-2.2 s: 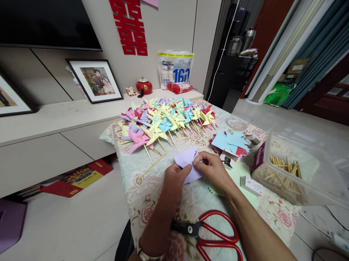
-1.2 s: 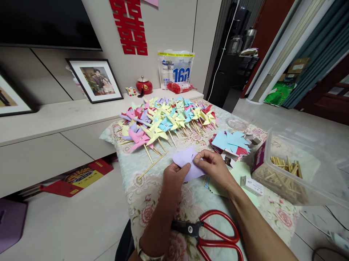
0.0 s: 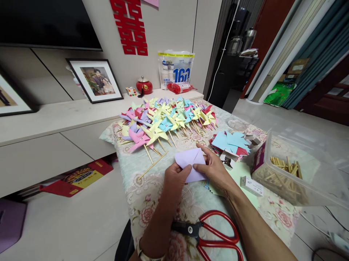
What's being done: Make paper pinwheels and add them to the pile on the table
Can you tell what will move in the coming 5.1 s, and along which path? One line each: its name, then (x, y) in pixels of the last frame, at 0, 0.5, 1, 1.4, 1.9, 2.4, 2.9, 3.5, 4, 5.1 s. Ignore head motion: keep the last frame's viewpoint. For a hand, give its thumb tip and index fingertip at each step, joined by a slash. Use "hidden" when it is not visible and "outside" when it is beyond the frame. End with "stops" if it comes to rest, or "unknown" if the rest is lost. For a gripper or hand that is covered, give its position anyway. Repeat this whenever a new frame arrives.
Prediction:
purple paper pinwheel: (190, 163) (183, 160) (181, 159) (182, 160) (184, 163) (184, 163) (184, 164) (190, 168) (192, 172) (198, 160)
left hand: (192, 165)/(191, 162) (185, 161)/(184, 164) (184, 161)/(183, 163) (187, 163)/(187, 162) (190, 164)/(188, 161) (191, 165)/(190, 161) (192, 166)/(190, 160) (194, 172)/(194, 171) (191, 178)/(191, 179) (195, 155)/(195, 163)
right hand: (193, 166)/(195, 145) (197, 162)/(193, 158) (192, 167)/(188, 166) (190, 165)/(189, 168) (192, 167)/(192, 169) (194, 167)/(194, 169) (193, 168)/(193, 170) (199, 157)/(198, 142) (195, 177)/(188, 150) (200, 161)/(201, 140)

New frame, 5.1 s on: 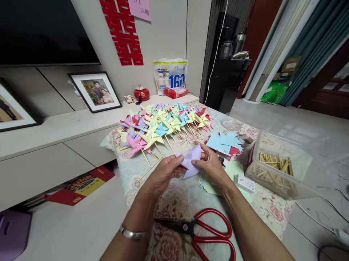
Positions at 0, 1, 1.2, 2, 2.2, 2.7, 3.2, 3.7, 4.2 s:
purple paper pinwheel: (191, 161) (186, 161) (183, 161) (178, 161) (178, 162) (180, 164) stops
left hand: (186, 157)/(187, 164) (188, 161)/(187, 158) (184, 161)/(183, 160) (180, 163)/(180, 162) (180, 163)/(180, 164) (182, 165)/(182, 166) (181, 165)/(181, 166) (183, 165)/(183, 167) (184, 166)/(185, 168)
right hand: (192, 162)/(194, 142) (189, 161)/(189, 149) (192, 158)/(193, 146) (188, 166)/(184, 168) (188, 167)/(184, 169) (187, 169)/(186, 173) (188, 168)/(183, 171) (187, 168)/(189, 173) (191, 168)/(192, 172)

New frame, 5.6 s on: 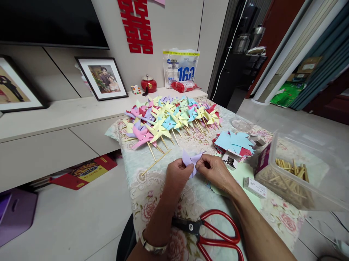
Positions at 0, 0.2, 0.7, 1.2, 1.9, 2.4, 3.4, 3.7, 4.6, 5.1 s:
purple paper pinwheel: (191, 162) (191, 162) (191, 161) (192, 165) (193, 173) (196, 172) (194, 161) (188, 160) stops
left hand: (194, 165)/(193, 166) (194, 165)/(194, 166) (195, 165)/(194, 165) (193, 167)/(193, 168) (189, 176)/(188, 177) (196, 171)/(192, 172) (197, 161)/(195, 157) (190, 159)/(190, 157) (190, 161)/(190, 158) (193, 162)/(193, 160)
right hand: (199, 167)/(200, 170) (200, 166)/(201, 170) (199, 167)/(200, 171) (206, 153)/(205, 151) (197, 176)/(189, 150) (199, 172)/(195, 144) (198, 161)/(197, 150) (198, 160)/(198, 148) (195, 167)/(194, 170) (197, 165)/(196, 168)

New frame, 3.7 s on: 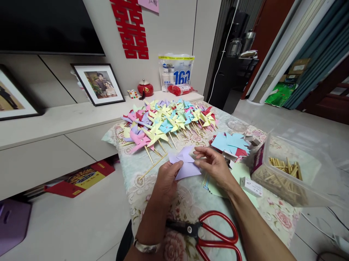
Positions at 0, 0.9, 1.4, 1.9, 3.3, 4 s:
right hand: (194, 162)/(194, 150) (192, 169)/(191, 172) (194, 167)/(193, 170) (195, 166)/(194, 169) (217, 147)/(215, 150) (229, 161)/(228, 163)

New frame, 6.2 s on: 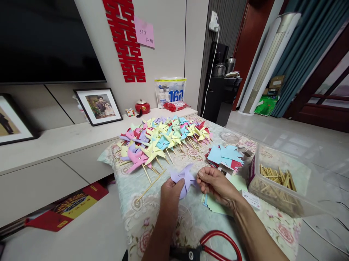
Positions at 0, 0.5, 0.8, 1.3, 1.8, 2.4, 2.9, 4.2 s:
right hand: (197, 173)/(200, 179) (196, 176)/(197, 177) (193, 180)/(195, 182) (193, 181)/(193, 180) (192, 179)/(192, 180) (189, 179)/(189, 180) (190, 178)/(189, 180) (188, 178)/(194, 168)

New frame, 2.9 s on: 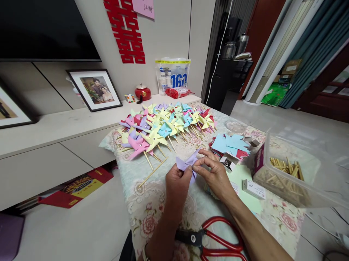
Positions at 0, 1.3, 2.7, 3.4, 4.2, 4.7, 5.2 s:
purple paper pinwheel: (188, 164) (191, 165) (192, 165) (192, 164) (192, 169) (195, 171) (211, 164)
thin wooden stick: (152, 173) (152, 173) (152, 173) (152, 173) (152, 173) (152, 173) (156, 190)
left hand: (194, 167)/(192, 162) (194, 168)/(193, 164) (193, 169)/(190, 166) (195, 168)/(191, 164) (197, 168)/(195, 162) (194, 167)/(198, 165) (151, 175)/(155, 173)
right hand: (194, 166)/(193, 168) (192, 166)/(198, 156) (192, 168)/(195, 156) (193, 167)/(195, 158) (193, 169)/(195, 168) (196, 170)/(196, 171) (213, 162)/(212, 159)

